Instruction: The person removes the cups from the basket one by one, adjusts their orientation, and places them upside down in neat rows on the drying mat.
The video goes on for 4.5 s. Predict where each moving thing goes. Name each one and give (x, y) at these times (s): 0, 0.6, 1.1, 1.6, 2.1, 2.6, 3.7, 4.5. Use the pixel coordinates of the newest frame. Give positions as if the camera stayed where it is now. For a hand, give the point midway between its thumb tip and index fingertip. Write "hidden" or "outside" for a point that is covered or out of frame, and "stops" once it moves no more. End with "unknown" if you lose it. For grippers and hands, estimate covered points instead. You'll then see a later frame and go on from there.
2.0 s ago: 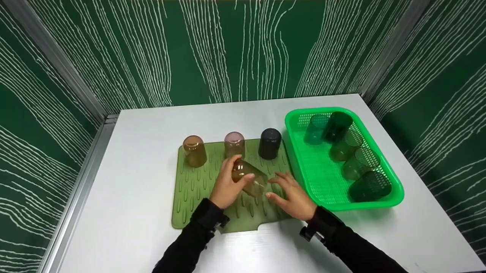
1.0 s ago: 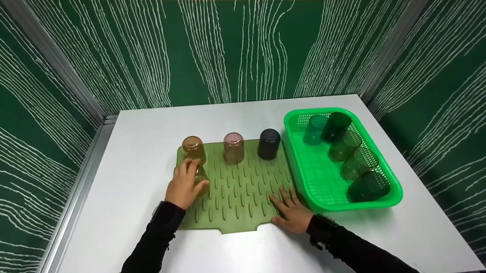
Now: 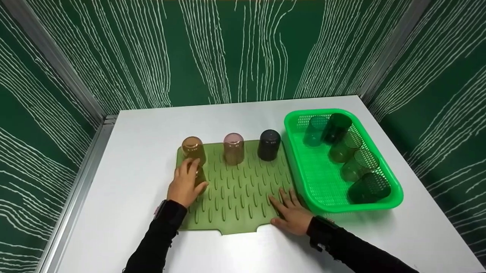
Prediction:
dark smoky gray cup: (368, 188) (368, 188) (368, 188) (368, 188) (368, 188) (368, 188) (359, 193) (331, 165)
left hand: (213, 169) (219, 164) (247, 167) (284, 181) (308, 180) (314, 180) stops
right hand: (281, 206) (276, 205) (281, 189) (313, 167) (346, 156) (372, 165) (372, 182) (348, 162)

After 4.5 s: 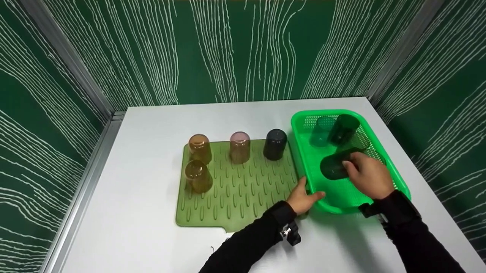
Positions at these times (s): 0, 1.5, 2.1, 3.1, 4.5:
dark smoky gray cup: (339, 165) (275, 174) (263, 169) (247, 165) (242, 170)
left hand: (323, 182) (272, 160) (270, 153) (263, 160) (314, 176)
right hand: (356, 163) (293, 183) (288, 190) (288, 209) (357, 152)

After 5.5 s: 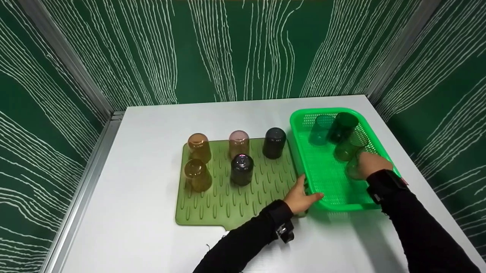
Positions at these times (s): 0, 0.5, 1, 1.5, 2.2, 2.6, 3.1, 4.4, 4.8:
pale pinkish translucent cup: (357, 168) (347, 161) (322, 149) (297, 154) (283, 167) (277, 161) (278, 157) (283, 162) (280, 164)
left hand: (322, 182) (322, 182) (320, 180) (298, 159) (278, 153) (278, 144) (293, 149) (298, 155) (304, 151)
right hand: (367, 170) (361, 160) (341, 147) (318, 159) (297, 178) (292, 184) (287, 207) (288, 203) (320, 161)

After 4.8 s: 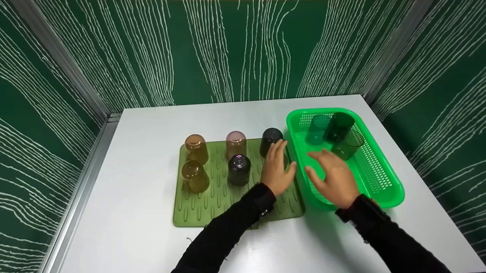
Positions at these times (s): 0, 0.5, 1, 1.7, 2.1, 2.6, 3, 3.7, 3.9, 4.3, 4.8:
brown translucent cup: (348, 145) (348, 145) (348, 145) (343, 146) (331, 145) (313, 137) (295, 145) (273, 167) (270, 169) (261, 176) (229, 196)
left hand: (300, 151) (316, 172) (316, 176) (317, 178) (317, 178) (316, 177) (298, 159) (276, 150) (273, 153) (266, 162) (242, 187)
right hand: (316, 160) (341, 130) (351, 136) (349, 154) (342, 143) (327, 137) (313, 148) (289, 172) (285, 177) (276, 189) (280, 199)

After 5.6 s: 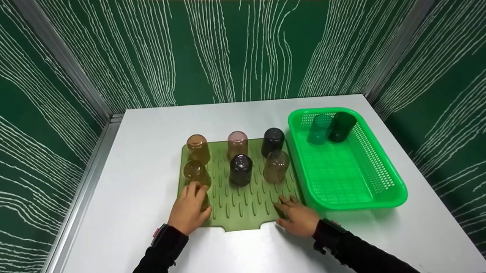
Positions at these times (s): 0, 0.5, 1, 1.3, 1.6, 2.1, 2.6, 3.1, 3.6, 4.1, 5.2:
teal translucent cup: (320, 129) (320, 129) (320, 129) (320, 129) (320, 129) (320, 129) (320, 129) (320, 134) (319, 136) (310, 133) (276, 171)
left hand: (217, 196) (220, 197) (255, 189) (285, 189) (303, 187) (319, 180) (319, 180) (319, 180) (319, 180) (317, 176) (271, 154)
right hand: (284, 211) (282, 208) (289, 182) (303, 163) (316, 145) (325, 125) (328, 129) (329, 137) (335, 132) (329, 135) (294, 180)

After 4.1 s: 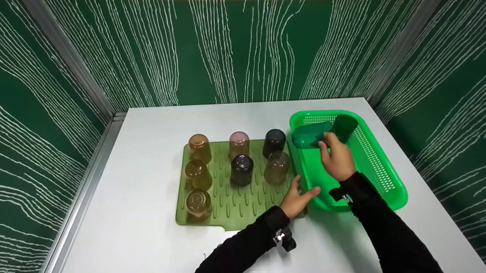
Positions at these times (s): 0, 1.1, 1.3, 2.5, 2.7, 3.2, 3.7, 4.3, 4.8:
teal translucent cup: (311, 135) (277, 171) (271, 172) (252, 193) (252, 194) (251, 196) (251, 196) (252, 196) (247, 200)
left hand: (317, 178) (272, 155) (271, 154) (270, 187) (270, 189) (268, 190) (269, 191) (270, 187) (303, 186)
right hand: (330, 137) (294, 182) (290, 183) (286, 205) (286, 209) (286, 211) (286, 211) (284, 192) (308, 155)

